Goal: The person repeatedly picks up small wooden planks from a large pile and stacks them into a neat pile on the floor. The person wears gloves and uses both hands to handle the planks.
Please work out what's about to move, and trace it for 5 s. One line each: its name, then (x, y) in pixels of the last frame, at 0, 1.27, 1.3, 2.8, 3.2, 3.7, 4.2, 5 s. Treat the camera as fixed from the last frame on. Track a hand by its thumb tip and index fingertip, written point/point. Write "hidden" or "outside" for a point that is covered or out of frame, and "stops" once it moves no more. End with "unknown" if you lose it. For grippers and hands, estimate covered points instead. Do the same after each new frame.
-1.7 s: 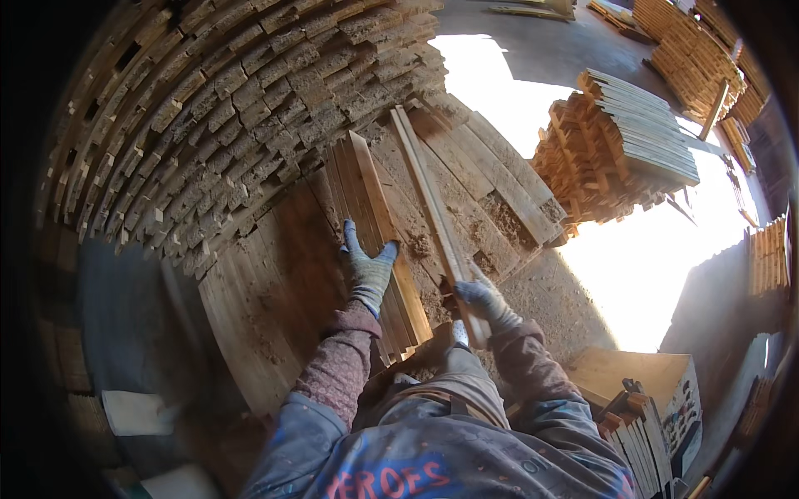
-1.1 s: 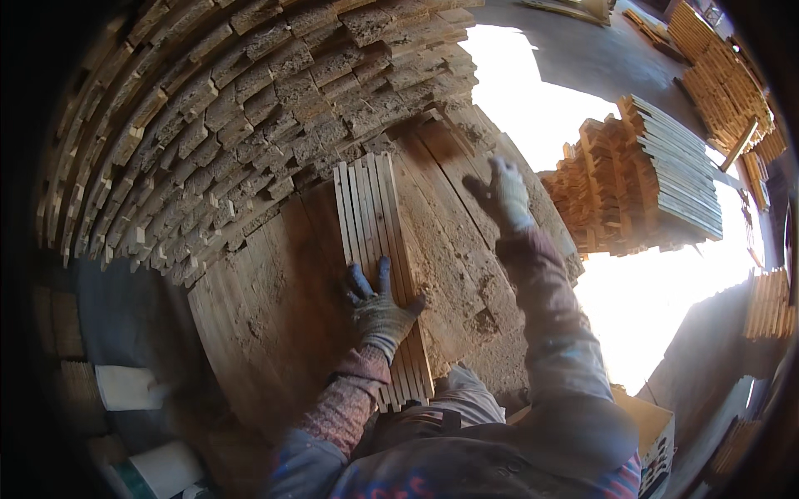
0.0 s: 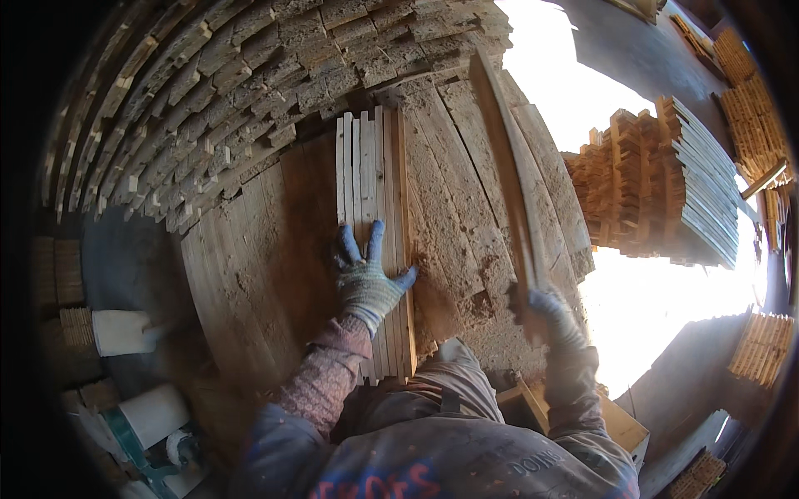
bundle of wooden planks: (375, 243) (316, 317) (301, 323) (217, 421) stops
left hand: (407, 272)/(376, 221) (334, 336)/(310, 305) (321, 343)/(296, 310) (216, 401)/(229, 399) (224, 399)/(232, 398) (217, 374)/(221, 374) (224, 308)/(229, 307) (202, 330)/(216, 324)
right hand: (528, 297)/(515, 280) (380, 318)/(377, 301) (369, 323)/(366, 303) (213, 411)/(208, 400) (211, 412)/(201, 402) (194, 384)/(189, 367) (279, 344)/(287, 324) (240, 341)/(245, 323)

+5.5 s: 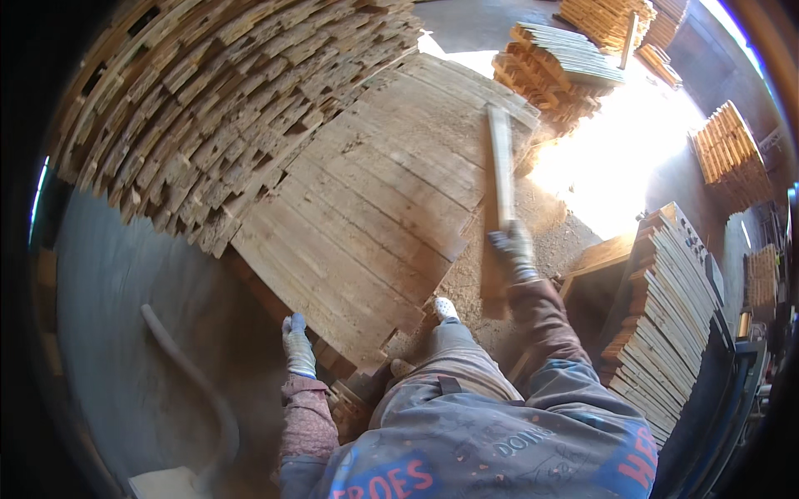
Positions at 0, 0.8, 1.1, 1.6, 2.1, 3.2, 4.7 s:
wide bundle of wooden planks: (287, 306) (321, 288) (326, 291) (334, 275) (314, 291) (320, 278) (328, 260)
pair of wooden planks: (501, 206) (541, 155) (482, 138) (400, 216) (341, 278) hidden hidden
left hand: (295, 313)/(294, 314) (311, 299)/(320, 302) (323, 284)/(326, 285) (334, 279)/(334, 274) (347, 279)/(290, 283) (370, 265)/(311, 264) (398, 245)/(352, 226)
right hand: (490, 229)/(499, 226) (538, 162)/(538, 165) (492, 149)/(490, 147) (418, 227)/(412, 212) (356, 289)/(353, 264) (344, 233)/(345, 224) (407, 157)/(402, 143)

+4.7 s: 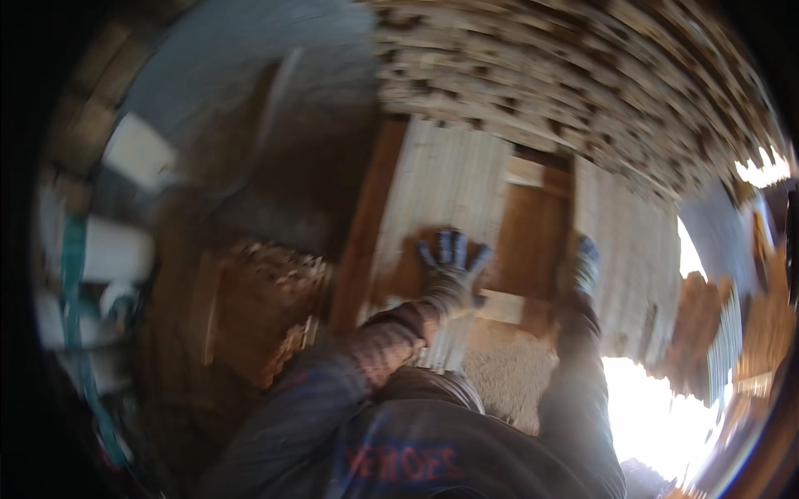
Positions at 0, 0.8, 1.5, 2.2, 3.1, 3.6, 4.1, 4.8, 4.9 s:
wide bundle of wooden planks: (439, 237) (442, 246) (448, 247) (388, 246) (209, 362) (208, 349) (211, 344) (222, 333) (243, 317)
left hand: (487, 301)/(485, 245) (501, 306)/(482, 243) (386, 213)/(374, 215) (349, 226)/(341, 195) (256, 367)/(269, 364) (256, 356)/(274, 353) (245, 356)/(265, 343) (268, 348)/(277, 349) (267, 349)/(276, 348)
right hand: (572, 252)/(583, 241) (588, 267)/(606, 254) (499, 258)/(507, 244) (480, 236)/(478, 232) (219, 334)/(212, 332) (203, 318)/(197, 309) (196, 307)/(196, 291) (200, 263)/(201, 243) (212, 250)/(216, 231)

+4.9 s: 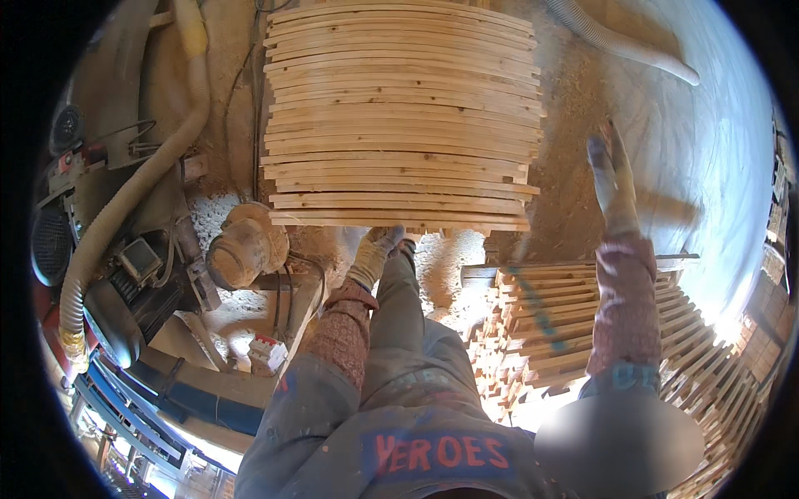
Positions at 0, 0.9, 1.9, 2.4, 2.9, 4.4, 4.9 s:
bundle of rough wooden planks: hidden (536, 484) (526, 463) (523, 478) (519, 483) (521, 480) (514, 466)
left hand: (397, 223)/(399, 227) (578, 396)/(574, 389) (525, 451)/(536, 433) (524, 467)/(526, 453) (524, 472)/(522, 463) (512, 476)/(538, 471) (514, 471)/(522, 450)
right hand: (594, 138)/(608, 121) (525, 460)/(536, 458) (501, 482)/(495, 481) (506, 489)/(508, 483) (505, 496)/(509, 487) (506, 482)/(509, 482) (509, 472)/(509, 462)

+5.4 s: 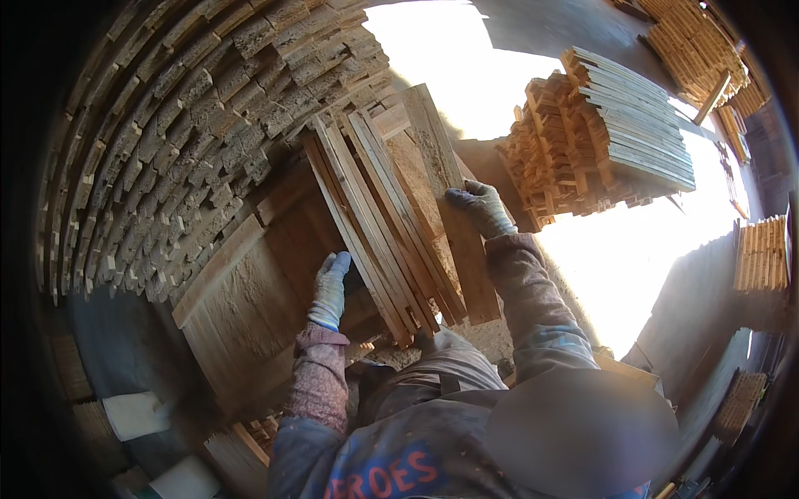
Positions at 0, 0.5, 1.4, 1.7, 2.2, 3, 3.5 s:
wooden spacer slats: hidden hidden (245, 377) (179, 386) (183, 358) (276, 286) (303, 270)
wooden spacer slat: (217, 268) (217, 268) (217, 268) (209, 279) (222, 344) (308, 279) (344, 252)
left hand: (345, 254)/(338, 251) (326, 283)/(312, 269) (269, 386)/(252, 360) (205, 394)/(185, 381) (203, 341)/(215, 335) (307, 280)/(280, 268) (352, 246)/(314, 240)
right hand: (448, 191)/(447, 189) (449, 198)/(449, 184) (301, 250)/(288, 223) (242, 269)/(216, 242) (228, 348)/(230, 332) (401, 202)/(428, 181) (397, 224)/(414, 185)

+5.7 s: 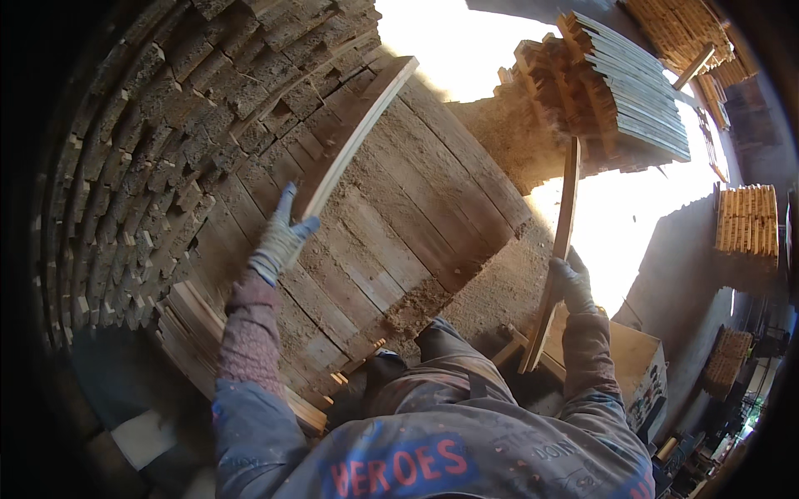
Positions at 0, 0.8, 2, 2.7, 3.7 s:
bundle of rough wooden planks: (218, 349) (218, 349) (218, 349) (240, 366) (242, 347)
narrow bunch of wooden planks: (343, 156) (330, 180) (282, 236) (243, 363) hidden
wooden plank: (559, 256) (349, 180) (280, 256) hidden hidden
few wooden planks: hidden (458, 152) (434, 168) (285, 291) (277, 297)
left hand: (321, 220)/(296, 185) (333, 274)/(290, 248) (277, 332)/(236, 303) (248, 408)/(231, 409) (226, 399)/(225, 395)
right hand: (553, 259)/(558, 242) (468, 148)/(482, 137) (441, 179)/(430, 154) (262, 346)/(263, 293) (412, 199)/(433, 185)

